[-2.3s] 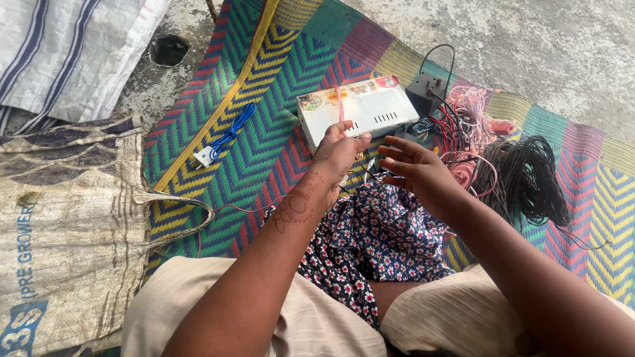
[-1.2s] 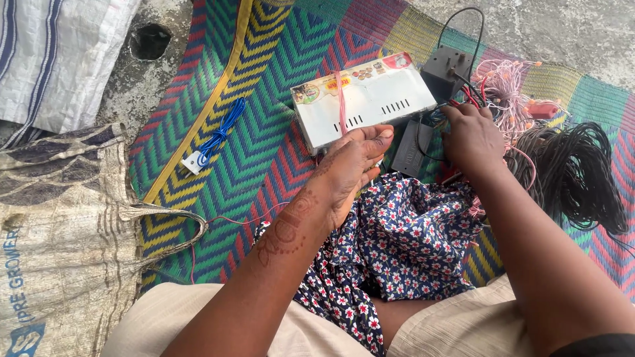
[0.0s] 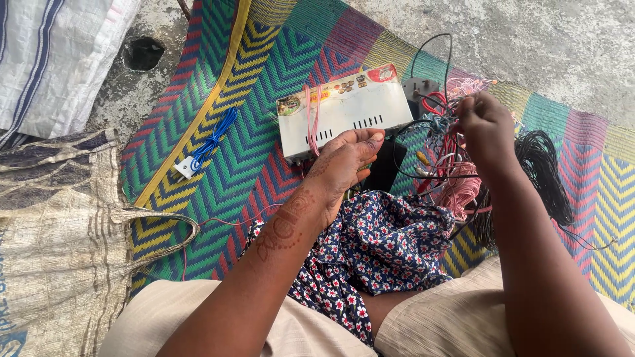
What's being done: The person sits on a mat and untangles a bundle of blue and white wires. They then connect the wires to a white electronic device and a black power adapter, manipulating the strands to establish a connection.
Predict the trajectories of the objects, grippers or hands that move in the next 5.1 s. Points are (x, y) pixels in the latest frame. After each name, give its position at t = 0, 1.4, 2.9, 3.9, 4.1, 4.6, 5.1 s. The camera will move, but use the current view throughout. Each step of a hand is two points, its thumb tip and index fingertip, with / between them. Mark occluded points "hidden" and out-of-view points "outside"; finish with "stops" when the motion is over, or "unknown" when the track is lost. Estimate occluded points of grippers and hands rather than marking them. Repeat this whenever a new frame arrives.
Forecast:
blue and white wire bundle: (443, 124) (498, 113) (476, 52) (426, 81) (397, 72) (375, 18) (346, 47)
black power adapter brick: (386, 165) (411, 170) (371, 164) (378, 175) (372, 169) (372, 147) (379, 149)
left hand: (378, 137)/(382, 138) (395, 178)/(381, 137) (371, 155)/(379, 123) (387, 152)/(373, 140) (377, 136)/(363, 127) (364, 112)/(345, 103) (356, 112)/(338, 105)
right hand: (464, 100)/(458, 112) (547, 84)/(524, 105) (433, 130)/(457, 119) (414, 144)/(423, 96) (406, 149)/(422, 92) (379, 160)/(382, 121) (382, 149)/(390, 124)

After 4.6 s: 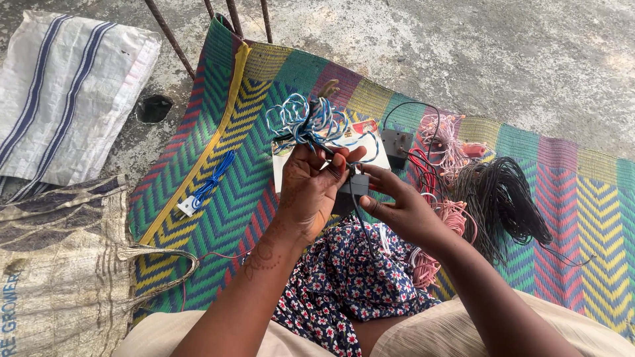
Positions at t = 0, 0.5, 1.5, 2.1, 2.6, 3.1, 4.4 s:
blue and white wire bundle: (310, 124) (302, 130) (315, 140) (323, 140) (284, 203) hidden hidden
black power adapter brick: (350, 192) (357, 193) (367, 190) (408, 143) (384, 167) (372, 143) (366, 138)
left hand: (343, 163)/(326, 156) (338, 162)/(322, 157) (341, 160)/(346, 156) (318, 159)/(329, 161) (377, 188)/(356, 154) (372, 173)/(342, 147) (367, 169)/(342, 146)
right hand: (362, 202)/(364, 167) (365, 191)/(371, 169) (346, 218)/(353, 196) (404, 167)/(426, 137) (389, 187)/(409, 136) unknown

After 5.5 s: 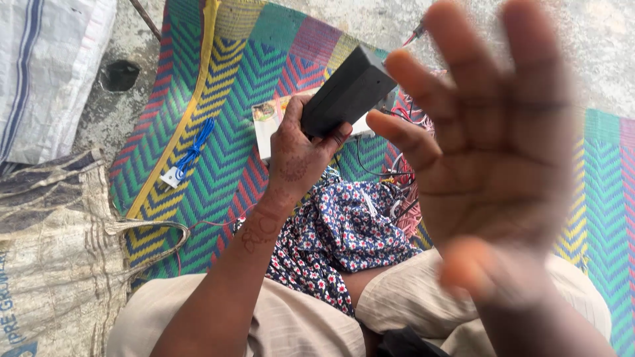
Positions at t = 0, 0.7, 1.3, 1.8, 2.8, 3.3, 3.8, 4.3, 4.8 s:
blue and white wire bundle: hidden hidden hidden (360, 150) (309, 105) (303, 109) (321, 112) (333, 120) (338, 125)
black power adapter brick: (347, 92) (367, 104) (384, 96) (429, 70) (446, 66) (420, 83) (356, 104) stops
left hand: (350, 127)/(324, 103) (364, 137)/(344, 119) (371, 144)/(349, 89) (350, 128)/(343, 121) (305, 109)/(267, 69) (287, 100)/(290, 95) (307, 106)/(304, 102) (331, 119)/(330, 117) (331, 125)/(331, 107)
right hand: (411, 222)/(452, 81) (390, 108)/(395, 80) (399, 102)/(415, 86) (453, 79)/(462, 69) (477, 73)/(456, 81) (449, 88)/(431, 98) (405, 104)/(395, 105) (347, 135)/(350, 118) (344, 138)/(350, 115)

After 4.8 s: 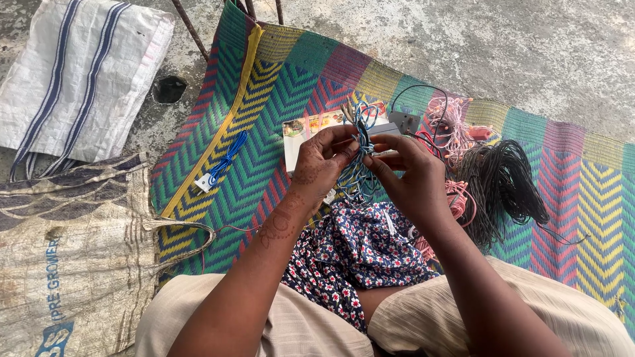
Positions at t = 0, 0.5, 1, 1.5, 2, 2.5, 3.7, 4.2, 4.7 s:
blue and white wire bundle: (362, 149) (370, 145) (370, 144) (364, 144) (367, 145) (378, 135) (346, 153) (348, 154) (353, 152)
left hand: (355, 148)/(356, 132) (361, 149)/(356, 127) (375, 156)/(361, 138) (377, 153)/(356, 144) (370, 147)/(354, 144) (354, 143)/(354, 147) (348, 137)/(351, 127) (346, 136)/(349, 124) (349, 138)/(350, 133)
right hand: (368, 161)/(374, 141) (357, 174)/(376, 136) (364, 169)/(379, 133) (360, 176)/(375, 136) (372, 158)/(384, 130) (390, 146)/(387, 132) (370, 157)/(369, 148) (368, 159)/(372, 145) (382, 151)/(382, 139)

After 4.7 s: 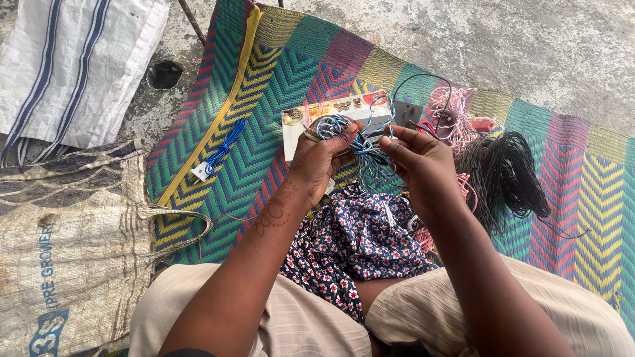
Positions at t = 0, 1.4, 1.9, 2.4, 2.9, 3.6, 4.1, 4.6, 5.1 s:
blue and white wire bundle: (357, 144) (352, 127) (348, 110) (352, 116) (346, 120) (341, 113) (332, 112) (342, 142) (340, 126)
left hand: (354, 129)/(355, 124) (341, 119)/(330, 114) (314, 111)/(316, 109) (314, 109)/(321, 113) (309, 111)/(316, 113) (308, 113)/(314, 114) (302, 111)/(309, 113) (324, 118)/(327, 116) (323, 117)/(316, 117)
right hand: (387, 143)/(387, 131) (373, 153)/(383, 137) (371, 148)/(382, 140) (395, 134)/(398, 128) (394, 132)/(391, 131) (389, 135)/(385, 135) (398, 129)/(394, 128) (427, 116)/(421, 117) (416, 123)/(412, 125)

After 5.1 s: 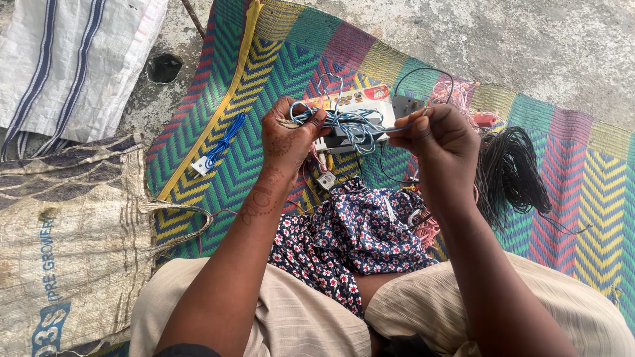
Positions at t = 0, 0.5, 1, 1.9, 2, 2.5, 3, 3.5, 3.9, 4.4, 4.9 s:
blue and white wire bundle: (340, 121) (323, 96) (313, 111) (326, 123) (323, 119) (284, 95) (281, 94) (304, 98) (317, 96) (342, 135) (307, 121)
black power adapter brick: (352, 135) (352, 135) (350, 139) (336, 161) stops
left hand: (323, 112)/(317, 111) (295, 107)/(286, 107) (280, 94)/(288, 101) (313, 109)/(302, 113) (304, 103)/(294, 108) (254, 101)/(250, 102) (247, 105)/(248, 101) (274, 103)/(274, 103) (285, 100)/(289, 102) (315, 105)/(321, 110) (276, 94)/(282, 103)
right hand: (419, 118)/(414, 120) (392, 135)/(387, 139) (412, 122)/(404, 128) (475, 100)/(465, 106) (479, 101)/(470, 106) (537, 116)/(529, 109) (567, 124)/(562, 110) (437, 116)/(477, 78) (372, 146)/(371, 127) (357, 161)/(355, 148) (448, 110)/(438, 110)

